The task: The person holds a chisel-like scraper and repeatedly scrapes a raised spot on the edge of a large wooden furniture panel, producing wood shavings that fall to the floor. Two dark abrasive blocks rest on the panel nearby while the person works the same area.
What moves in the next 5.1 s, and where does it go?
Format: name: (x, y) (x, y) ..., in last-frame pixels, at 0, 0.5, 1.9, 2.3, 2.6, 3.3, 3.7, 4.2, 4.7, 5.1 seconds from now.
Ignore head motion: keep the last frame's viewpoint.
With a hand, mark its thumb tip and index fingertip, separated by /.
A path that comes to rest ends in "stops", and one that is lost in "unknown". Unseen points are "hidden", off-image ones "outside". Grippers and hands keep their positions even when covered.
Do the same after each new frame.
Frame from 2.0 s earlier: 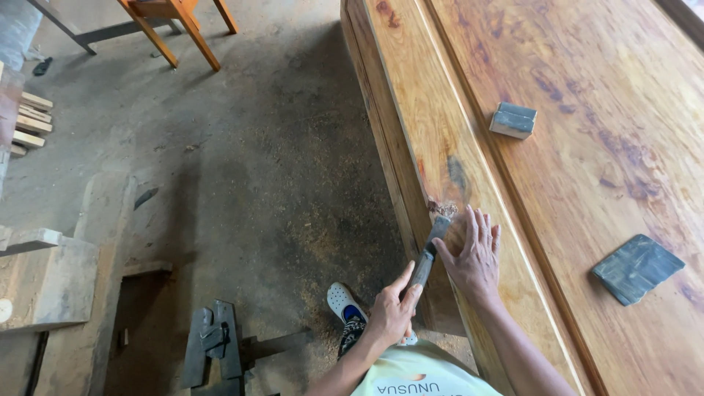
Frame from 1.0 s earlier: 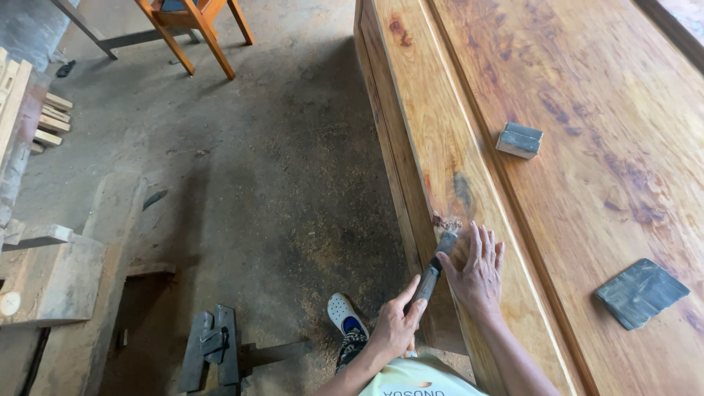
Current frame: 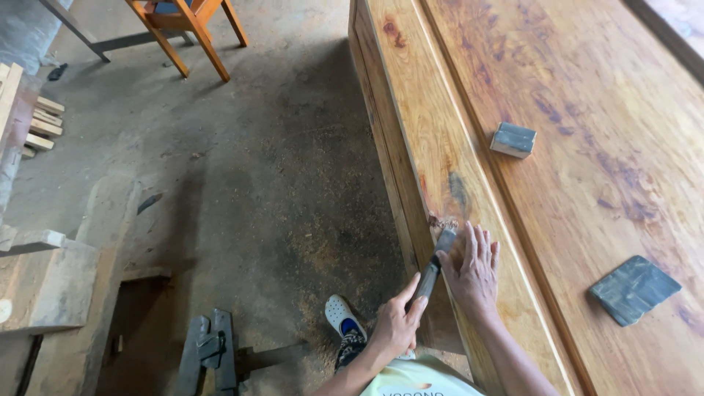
dark metal chisel scraper: (432, 270) (436, 265) (408, 260) (424, 263) (427, 263) (428, 265) (428, 268) (425, 266) (426, 267) (429, 260)
left hand: (424, 299)/(416, 273) (430, 292)/(422, 269) (399, 293)/(391, 262) (417, 294)/(409, 266) (420, 293)/(411, 267) (424, 295)/(413, 270) (424, 299)/(413, 273) (420, 297)/(409, 272) (421, 298)/(410, 273) (420, 290)/(414, 264)
right hand: (440, 256)/(471, 227) (444, 254)/(470, 227) (434, 262)/(448, 228) (452, 265)/(467, 236) (443, 264)/(464, 235) (436, 267)/(442, 237) stops

